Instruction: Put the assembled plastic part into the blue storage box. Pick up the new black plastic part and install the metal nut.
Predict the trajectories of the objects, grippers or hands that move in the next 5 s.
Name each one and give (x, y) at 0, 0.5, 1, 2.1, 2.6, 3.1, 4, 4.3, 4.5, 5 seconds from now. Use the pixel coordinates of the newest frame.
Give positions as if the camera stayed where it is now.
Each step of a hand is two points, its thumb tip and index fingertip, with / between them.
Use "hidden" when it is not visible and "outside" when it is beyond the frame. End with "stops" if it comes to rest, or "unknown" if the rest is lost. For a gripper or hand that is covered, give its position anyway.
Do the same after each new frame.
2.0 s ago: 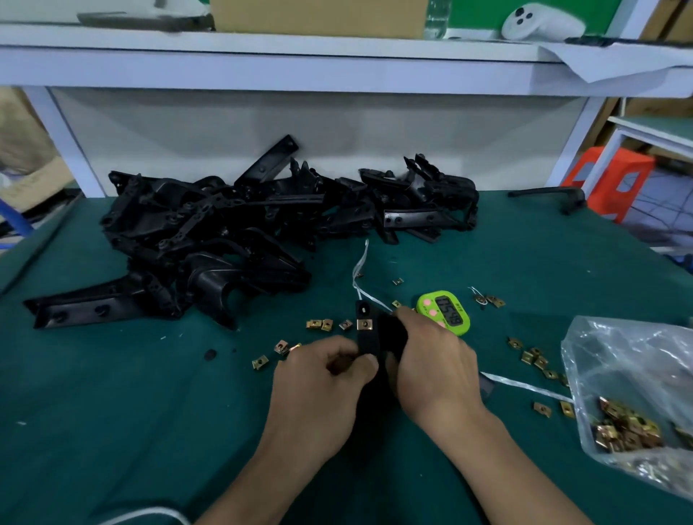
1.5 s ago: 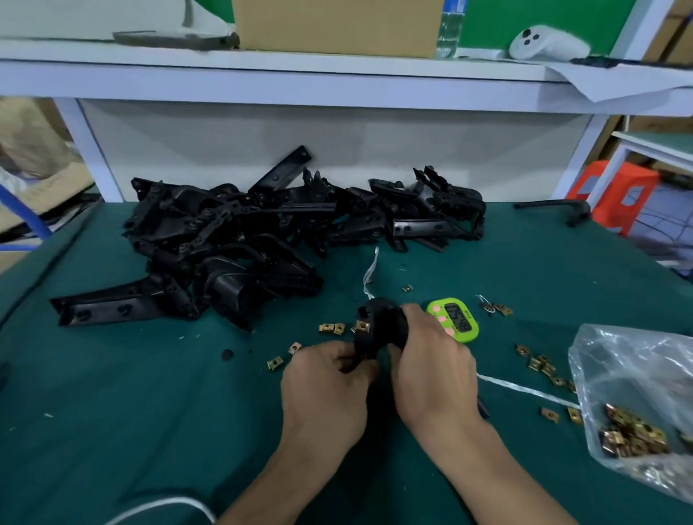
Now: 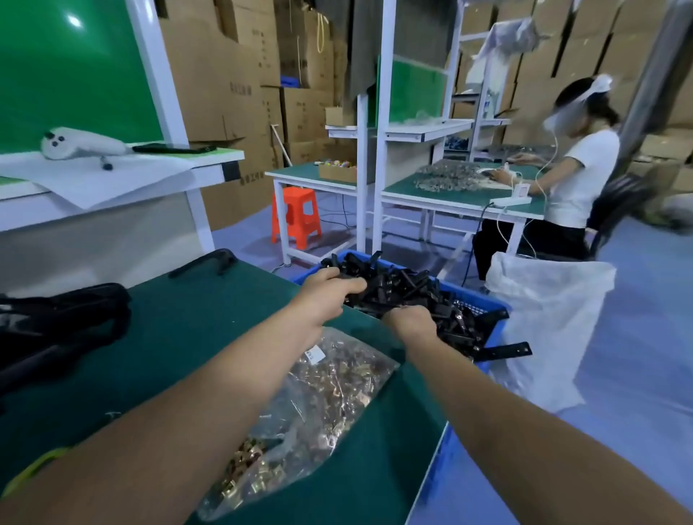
left hand: (365, 282)/(349, 277) (65, 357)/(86, 342) outside outside outside outside outside outside outside outside
right hand: (387, 319)/(385, 323) (142, 346)/(111, 351) outside outside outside outside outside outside outside outside

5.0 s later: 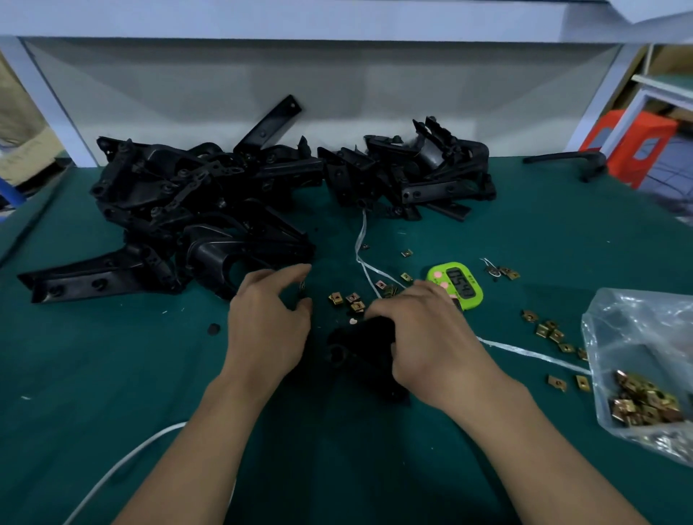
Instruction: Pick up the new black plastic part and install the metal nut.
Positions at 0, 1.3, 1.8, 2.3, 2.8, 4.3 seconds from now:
black plastic bracket: (370, 349) (400, 304) (432, 289) (427, 284) (424, 283) (431, 282)
left hand: (305, 298)/(307, 262) (356, 322)/(363, 300) (385, 328)/(392, 298) (372, 328)/(375, 313) (365, 324)/(382, 305) (372, 320)/(367, 316)
right hand: (394, 345)/(359, 317) (392, 317)/(405, 316) (375, 301)/(380, 322) (376, 323)/(379, 323) (364, 314)/(374, 312) (372, 314)/(374, 308)

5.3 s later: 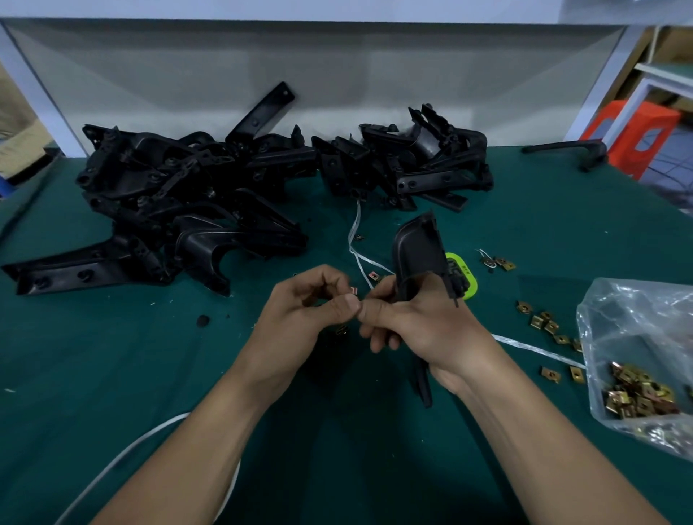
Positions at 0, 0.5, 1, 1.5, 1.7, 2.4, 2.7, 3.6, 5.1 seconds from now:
black plastic bracket: (416, 273) (424, 273) (404, 273) (410, 276) (424, 272) (417, 285) (386, 321) (419, 279) (429, 274)
brass clip nut: (358, 306) (356, 308) (349, 295) (359, 304) (355, 299) (358, 299) (355, 302) (348, 311) (353, 314)
left hand: (359, 298)/(347, 306) (354, 305)/(354, 305) (339, 287)/(352, 299) (355, 309)/(358, 301) (353, 307)/(352, 301) (360, 310)/(355, 306) (359, 317)/(357, 310) (343, 326)/(338, 315) (345, 332)/(345, 320)
right hand: (350, 301)/(365, 315) (355, 317)/(365, 306) (347, 301)/(356, 303) (364, 309)/(371, 318) (356, 307)/(365, 303) (360, 301)/(368, 307) (363, 296)/(365, 295) (346, 320)/(361, 315) (349, 324)/(366, 313)

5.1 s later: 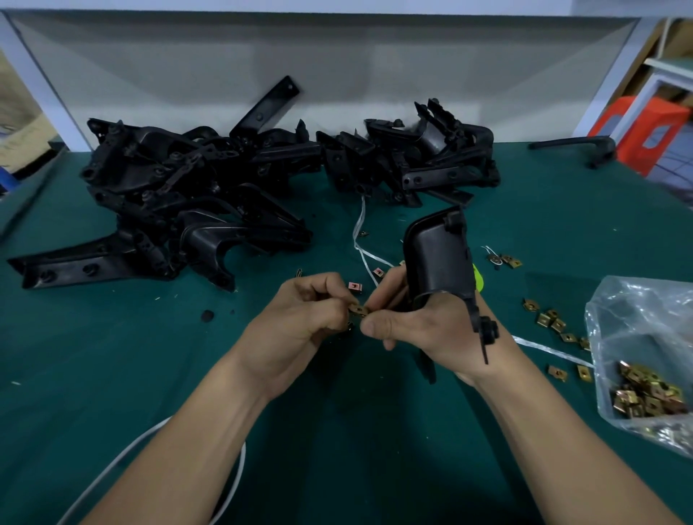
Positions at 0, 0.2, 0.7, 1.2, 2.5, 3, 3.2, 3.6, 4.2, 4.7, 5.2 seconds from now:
black plastic bracket: (436, 271) (438, 271) (436, 270) (459, 255) (515, 254) (465, 260) (476, 253) (455, 252) (452, 257) (438, 287) (435, 288)
brass clip nut: hidden hidden hidden hidden (385, 279) (417, 287) (407, 276) (400, 273) (372, 261) (396, 276) (403, 284)
left hand: (351, 328)/(350, 316) (348, 332)/(347, 320) (350, 332)/(346, 320) (367, 327)/(375, 319) (367, 299)/(385, 279) (415, 297)/(429, 285) (392, 277)/(407, 276) (393, 277)/(403, 263) (372, 269)/(380, 248) (394, 281)/(395, 282) (400, 285)/(402, 293)
right hand: (355, 321)/(372, 309) (357, 324)/(368, 312) (362, 328)/(370, 315) (381, 293)/(388, 289) (516, 290)/(513, 287) (415, 283)/(434, 271) (424, 271)/(437, 273) (402, 286)/(402, 275) (431, 290)/(444, 299) (444, 295)/(437, 275) (445, 295)/(430, 263)

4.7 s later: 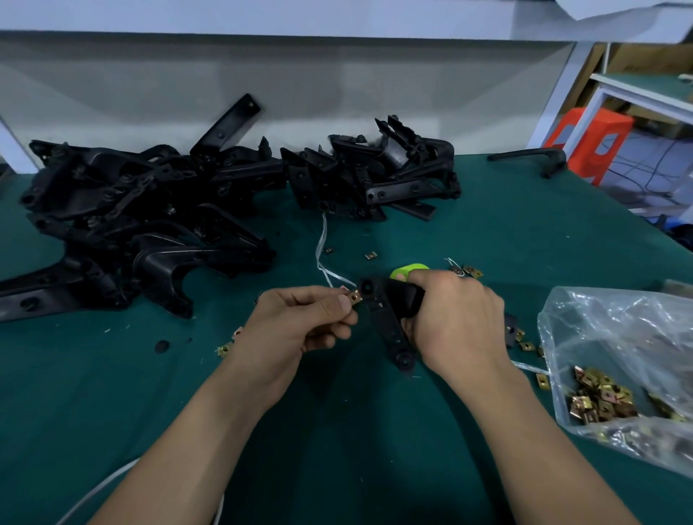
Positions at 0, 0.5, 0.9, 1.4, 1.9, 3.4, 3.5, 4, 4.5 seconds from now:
black plastic bracket: (401, 303) (399, 304) (398, 309) (390, 306) (392, 295) (417, 289) (418, 289) (419, 288) (406, 296)
brass clip nut: (354, 297) (360, 305) (361, 315) (356, 309) (370, 283) (397, 275) (398, 275) (398, 273) (377, 293)
brass clip nut: hidden hidden hidden hidden hidden (384, 315) (387, 317) (384, 317) (397, 331)
left hand: (350, 303)/(355, 302) (357, 306)/(360, 314) (359, 316)/(361, 322) (355, 309)/(357, 322) (352, 270)/(365, 315) (376, 301)/(383, 316) (384, 311)/(384, 312) (385, 323)/(378, 306) (396, 338)/(382, 321)
right hand: (407, 310)/(399, 291) (409, 311)/(393, 278) (420, 305)/(397, 285) (431, 304)/(406, 292) (417, 302)/(412, 296) (433, 303)/(432, 307) (432, 302)/(433, 307) (428, 302)/(435, 305) (435, 301)/(415, 291)

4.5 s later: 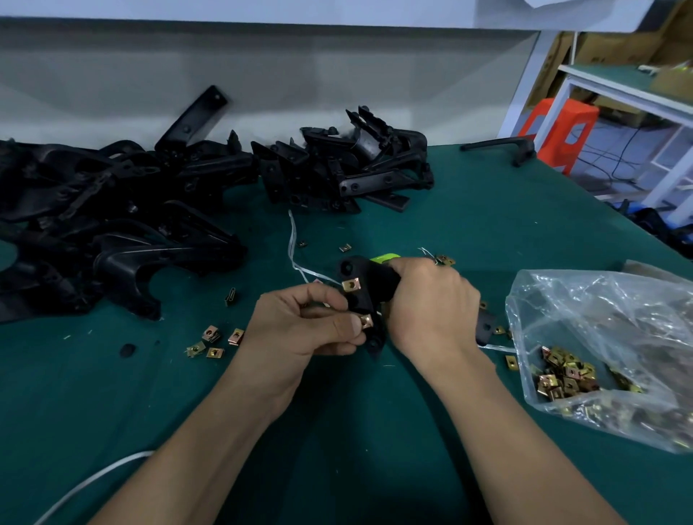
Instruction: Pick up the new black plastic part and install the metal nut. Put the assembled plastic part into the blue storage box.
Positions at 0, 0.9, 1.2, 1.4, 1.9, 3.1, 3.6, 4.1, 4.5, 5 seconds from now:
black plastic bracket: (379, 287) (381, 288) (381, 285) (377, 281) (381, 280) (365, 288) (362, 292) (521, 252) outside hidden
brass clip nut: (351, 285) (359, 276) (358, 275) (353, 280) (361, 266) (343, 271) (344, 270) (490, 179) outside hidden
brass clip nut: (366, 322) (355, 317) (356, 319) (352, 322) (354, 308) hidden (365, 310) hidden hidden hidden
left hand: (365, 328)/(351, 312) (353, 321)/(334, 303) (354, 323)/(335, 305) (353, 326)/(334, 305) (353, 313)/(328, 301) (364, 310)/(327, 298) (359, 316)/(358, 303) (489, 206)/(498, 165) outside outside
right hand: (408, 291)/(388, 282) (402, 297)/(378, 278) (413, 291)/(394, 282) (421, 290)/(405, 288) (415, 293)/(403, 291) (382, 289)/(383, 287) (367, 308)/(377, 301) (489, 299)/(487, 261) outside outside

